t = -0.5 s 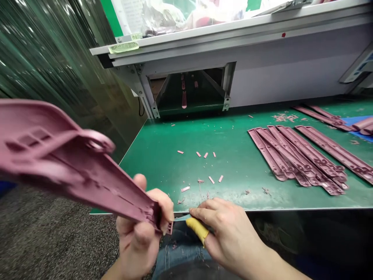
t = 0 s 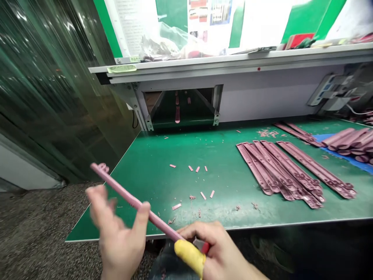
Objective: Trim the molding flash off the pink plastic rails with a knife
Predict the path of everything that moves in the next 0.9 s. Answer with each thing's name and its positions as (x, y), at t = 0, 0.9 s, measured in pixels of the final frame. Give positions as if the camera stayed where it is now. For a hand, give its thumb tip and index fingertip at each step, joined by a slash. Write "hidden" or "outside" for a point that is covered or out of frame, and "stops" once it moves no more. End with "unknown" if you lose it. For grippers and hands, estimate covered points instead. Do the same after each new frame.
pink plastic rail: (143, 208) (131, 206)
red-handled trimming knife: (204, 248) (198, 235)
left hand: (149, 204)/(115, 183) (150, 240)/(180, 225)
right hand: (174, 254)/(177, 254) (184, 244)/(199, 242)

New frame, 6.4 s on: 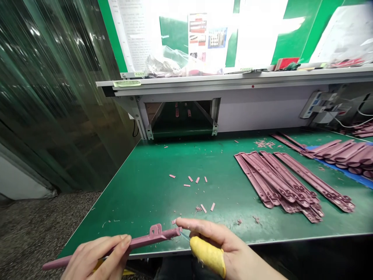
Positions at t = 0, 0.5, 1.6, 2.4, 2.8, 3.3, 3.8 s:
pink plastic rail: (117, 248) (163, 235) (159, 239) (178, 245) (173, 240) (177, 246) (161, 231)
red-handled trimming knife: (195, 240) (200, 218) outside (203, 204) (207, 198) (200, 205) outside
left hand: (120, 244)/(129, 239) (163, 223)/(171, 219) (159, 198)/(165, 193) (183, 214)/(185, 205) (182, 227)/(184, 218) (183, 230)/(183, 215) (166, 190)/(166, 180)
right hand: (192, 243)/(177, 224) (196, 218)/(185, 216) outside (202, 205)/(197, 196) (208, 199)/(198, 198) (184, 209)/(199, 211) outside

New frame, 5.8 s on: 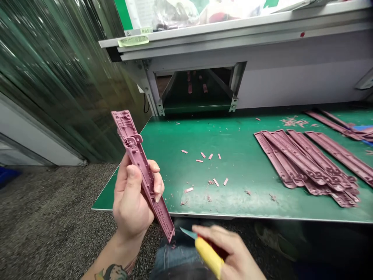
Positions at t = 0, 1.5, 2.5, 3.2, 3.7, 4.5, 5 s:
pink plastic rail: (146, 180) (160, 201) (128, 217) (171, 213) (192, 211) (175, 193) (178, 195)
red-handled trimming knife: (204, 242) (225, 204) (217, 215) (209, 207) (245, 188) (196, 255) (192, 269)
left hand: (134, 166)/(142, 152) (167, 213)/(190, 201) (162, 219)/(181, 204) unknown
right hand: (196, 246)/(188, 229) (220, 209)/(212, 218) (206, 223)/(215, 224) (204, 200)/(213, 212) (234, 178)/(229, 188) (182, 271)/(191, 256) outside/(190, 272)

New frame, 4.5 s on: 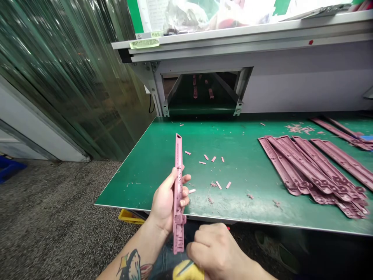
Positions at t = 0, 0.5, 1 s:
red-handled trimming knife: (198, 255) (194, 269) (198, 242)
left hand: (178, 169)/(183, 166) (180, 172)/(193, 164) (187, 172)/(186, 165)
right hand: (186, 270)/(193, 256) (185, 279)/(191, 272) (202, 261)/(192, 237)

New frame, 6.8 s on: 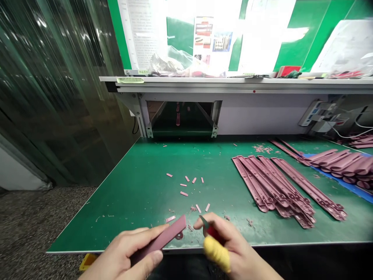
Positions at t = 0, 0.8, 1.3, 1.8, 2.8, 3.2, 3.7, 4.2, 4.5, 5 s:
pink plastic rail: (154, 244) hidden hidden (168, 251) (149, 234) (171, 246) (162, 261) (150, 245) (170, 256) (170, 269)
red-handled trimming knife: (211, 231) (200, 242) (200, 220) (193, 209) (192, 203) (192, 201) (173, 268) (197, 228) (193, 211) (192, 250)
right hand: (202, 246)/(195, 232) (197, 241)/(196, 243) (199, 225)/(188, 216) (179, 221)/(190, 213) unknown

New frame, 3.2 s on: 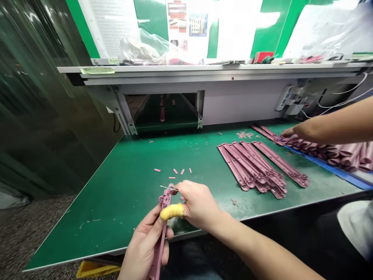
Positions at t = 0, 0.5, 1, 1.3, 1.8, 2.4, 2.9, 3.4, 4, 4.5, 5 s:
pink plastic rail: (160, 237) (151, 252) (139, 240) (158, 246) (159, 258) (92, 277) (118, 231) (128, 227) (65, 233) (68, 224) (115, 246)
red-handled trimming knife: (178, 191) (164, 257) (184, 216) (179, 200) (180, 236) (191, 240) (180, 230) (166, 219) (160, 259) (166, 276) (184, 223)
left hand: (165, 213)/(167, 204) (161, 198)/(161, 189) (145, 187)/(148, 179) (164, 218)/(165, 206) (163, 234)/(162, 219) outside/(92, 254) (114, 245)/(131, 226) (123, 239)/(131, 219) outside/(100, 231) (68, 222)/(81, 199) (139, 249)/(152, 224)
right hand: (163, 212)/(177, 198) outside/(167, 268) (182, 223)/(172, 220) (161, 226)/(169, 203) (167, 247)/(181, 247) (188, 243)/(185, 242) unknown

